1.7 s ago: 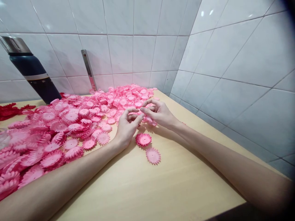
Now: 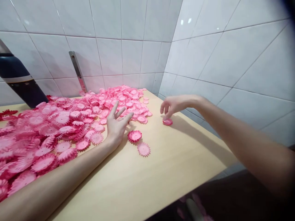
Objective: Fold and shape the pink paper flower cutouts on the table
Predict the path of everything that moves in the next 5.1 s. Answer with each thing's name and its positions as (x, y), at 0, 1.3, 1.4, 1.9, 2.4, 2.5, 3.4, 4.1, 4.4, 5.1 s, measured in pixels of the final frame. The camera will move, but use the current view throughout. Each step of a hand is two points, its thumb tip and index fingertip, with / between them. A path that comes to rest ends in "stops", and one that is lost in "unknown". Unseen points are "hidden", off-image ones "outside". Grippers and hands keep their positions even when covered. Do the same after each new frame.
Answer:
stack of pink paper flower cutouts: (167, 122) (129, 110) (129, 110) (129, 112) (131, 114) (131, 114) (124, 119) (125, 116) (120, 118) (127, 116)
pink paper flower cutout: hidden hidden hidden hidden hidden hidden (130, 105) (158, 86) hidden hidden
left hand: (134, 114)/(119, 101) (132, 111)/(129, 108) (135, 112)/(131, 108) (135, 115)/(132, 110) (134, 114)/(130, 111) (134, 114)/(130, 110) (130, 114)/(131, 109) (129, 113)/(129, 108) (123, 116)/(124, 111) (132, 110)/(131, 112)
right hand: (164, 122)/(164, 116) (128, 111)/(130, 106) (128, 110)/(131, 106) (128, 107)/(130, 110) (133, 99)/(136, 109) (132, 99)/(135, 107) (124, 113)/(129, 109) (155, 84)/(157, 87) (132, 100)/(134, 100) (127, 108)/(129, 106)

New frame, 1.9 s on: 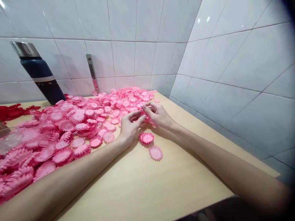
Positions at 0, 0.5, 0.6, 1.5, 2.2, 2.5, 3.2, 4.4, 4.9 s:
stack of pink paper flower cutouts: (145, 112) (146, 115) (146, 115) (143, 119) (141, 117) (135, 119) (143, 117) (142, 115) (137, 118)
pink paper flower cutout: hidden hidden hidden (144, 106) (174, 87) hidden hidden hidden hidden
left hand: (148, 116)/(145, 111) (147, 115)/(142, 112) (147, 115)/(142, 111) (143, 115)/(144, 110) (141, 114)/(142, 109) (135, 117)/(136, 111) (145, 111)/(144, 113) (145, 111)/(144, 116) (139, 111)/(138, 112)
right hand: (141, 107)/(143, 111) (146, 100)/(149, 110) (146, 100)/(148, 109) (138, 113)/(142, 110) (172, 85)/(172, 89) (145, 101)/(146, 101) (141, 108)/(142, 107) (142, 108)/(143, 106) (152, 98)/(154, 104)

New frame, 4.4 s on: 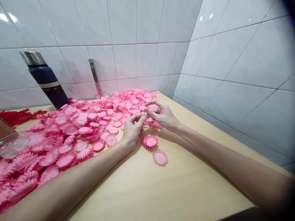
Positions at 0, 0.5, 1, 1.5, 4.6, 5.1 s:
stack of pink paper flower cutouts: (145, 118) (140, 120) (141, 120) (142, 120) (140, 124) (141, 123)
left hand: (148, 113)/(147, 119) (141, 113)/(140, 114) (142, 112)/(141, 113) (142, 115)/(137, 114) (136, 110)/(141, 115) (139, 109)/(143, 115)
right hand: (144, 110)/(145, 108) (155, 99)/(157, 106) (147, 111)/(147, 105) (149, 105)/(152, 106) unknown

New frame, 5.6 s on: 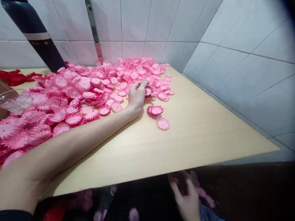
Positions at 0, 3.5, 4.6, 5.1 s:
stack of pink paper flower cutouts: (147, 91) (151, 93) (157, 93) (159, 93)
left hand: (147, 79)/(149, 85) (160, 85)/(153, 80) (160, 86)/(156, 87) (161, 87)/(158, 86)
right hand: (167, 187)/(168, 177) (183, 142)/(175, 149) (165, 90)/(163, 92) (165, 89)/(164, 90)

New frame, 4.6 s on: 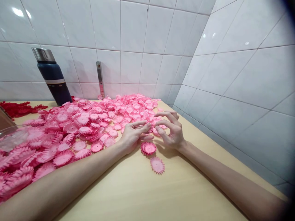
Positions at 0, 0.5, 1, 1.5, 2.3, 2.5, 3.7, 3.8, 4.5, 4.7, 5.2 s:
left hand: (152, 125)/(149, 123) (153, 126)/(151, 123) (155, 127)/(153, 123) (152, 123)/(151, 124) (149, 121)/(148, 123) (148, 121)/(147, 122) (145, 121)/(145, 122) (144, 121)/(144, 119) (151, 123)/(145, 122) (149, 124)/(144, 122) (152, 125)/(150, 125)

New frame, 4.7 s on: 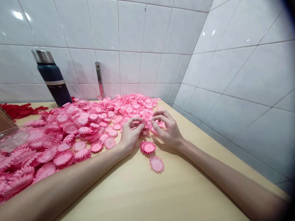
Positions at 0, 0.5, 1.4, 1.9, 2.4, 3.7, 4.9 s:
left hand: (148, 123)/(144, 121) (151, 124)/(149, 124) (149, 123)/(147, 126) (149, 123)/(147, 127) (148, 124)/(147, 128) (151, 127)/(152, 128) (153, 126)/(145, 123)
right hand: (153, 122)/(152, 123) (152, 123)/(151, 124) (152, 124)/(150, 125) (157, 118)/(157, 119) (157, 116)/(155, 117) (159, 114)/(159, 117) (152, 122)/(147, 117)

